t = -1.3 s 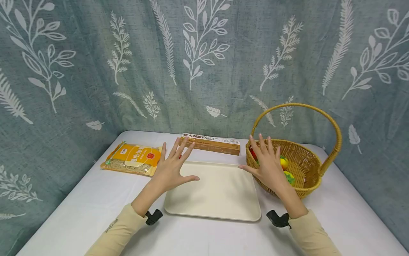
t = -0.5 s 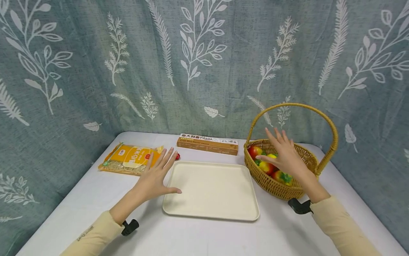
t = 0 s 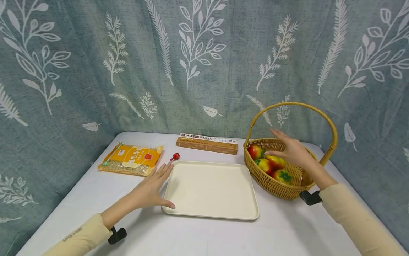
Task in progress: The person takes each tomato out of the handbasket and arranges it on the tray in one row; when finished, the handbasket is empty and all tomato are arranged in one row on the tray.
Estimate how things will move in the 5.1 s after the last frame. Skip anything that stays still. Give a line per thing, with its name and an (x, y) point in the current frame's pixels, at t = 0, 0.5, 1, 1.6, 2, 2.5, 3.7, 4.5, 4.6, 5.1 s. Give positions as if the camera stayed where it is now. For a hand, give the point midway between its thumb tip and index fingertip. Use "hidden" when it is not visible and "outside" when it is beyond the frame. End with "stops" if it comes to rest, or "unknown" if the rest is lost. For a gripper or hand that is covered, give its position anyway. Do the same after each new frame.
yellow-red tomato: (275, 163) (275, 163) (275, 163) (275, 163) (275, 163) (275, 161) (277, 152) (274, 149) (272, 149) (265, 151)
left hand: (180, 183) (175, 190) (174, 188) unknown
right hand: (270, 141) (272, 144) (276, 149) (276, 154) (275, 153) (276, 156) (279, 149) (278, 146) (277, 146) (270, 148)

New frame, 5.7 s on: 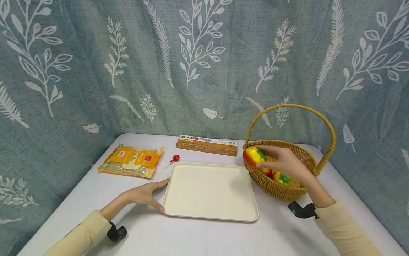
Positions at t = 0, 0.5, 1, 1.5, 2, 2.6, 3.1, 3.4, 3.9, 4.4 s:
yellow-red tomato: (254, 157) (242, 157) (226, 159) (213, 164) (199, 170) (188, 179) (181, 180) stops
right hand: (259, 155) (247, 155) (232, 157) (218, 161) (205, 167) (193, 176) stops

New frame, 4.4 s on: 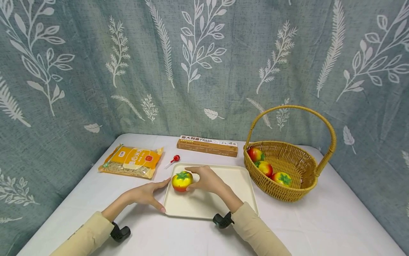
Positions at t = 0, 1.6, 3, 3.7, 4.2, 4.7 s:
right hand: (192, 176) (221, 170) (259, 165) (262, 157) (262, 157) (262, 161)

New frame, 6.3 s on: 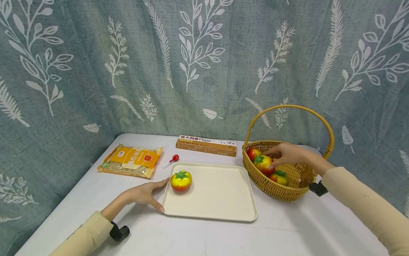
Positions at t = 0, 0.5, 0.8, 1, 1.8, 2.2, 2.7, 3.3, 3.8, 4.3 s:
yellow-red tomato: (264, 165) (265, 163) (264, 161) (264, 159) (257, 157) (251, 160) (240, 161) (234, 160) (225, 162) (213, 165)
right hand: (268, 160) (269, 158) (270, 157) (270, 155) (265, 155) (259, 158) (249, 159) (243, 159) (234, 161) (223, 163)

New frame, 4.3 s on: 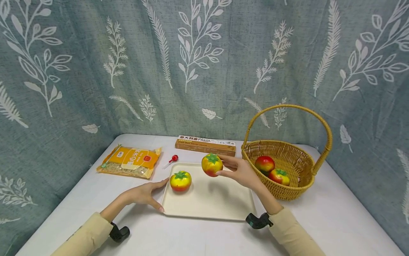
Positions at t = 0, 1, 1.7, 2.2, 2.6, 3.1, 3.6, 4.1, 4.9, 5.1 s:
yellow-red tomato: (212, 165) (203, 178) (203, 181) stops
right hand: (222, 162) (211, 175) (211, 178) (210, 177) (210, 178) (211, 178) (210, 179) (213, 176) (223, 168) (228, 167)

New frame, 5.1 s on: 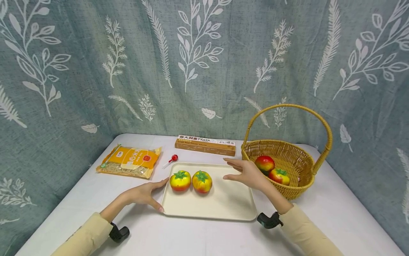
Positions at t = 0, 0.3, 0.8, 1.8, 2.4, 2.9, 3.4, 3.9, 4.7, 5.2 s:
yellow-red tomato: (265, 164) (265, 164) (265, 164) (265, 164) (265, 164) (265, 164) (265, 164) (264, 163) (266, 159) (266, 156)
right hand: (228, 167) (234, 165) (247, 163) (264, 158) (267, 155) (266, 155) (265, 159) (265, 160) (268, 156) (270, 153)

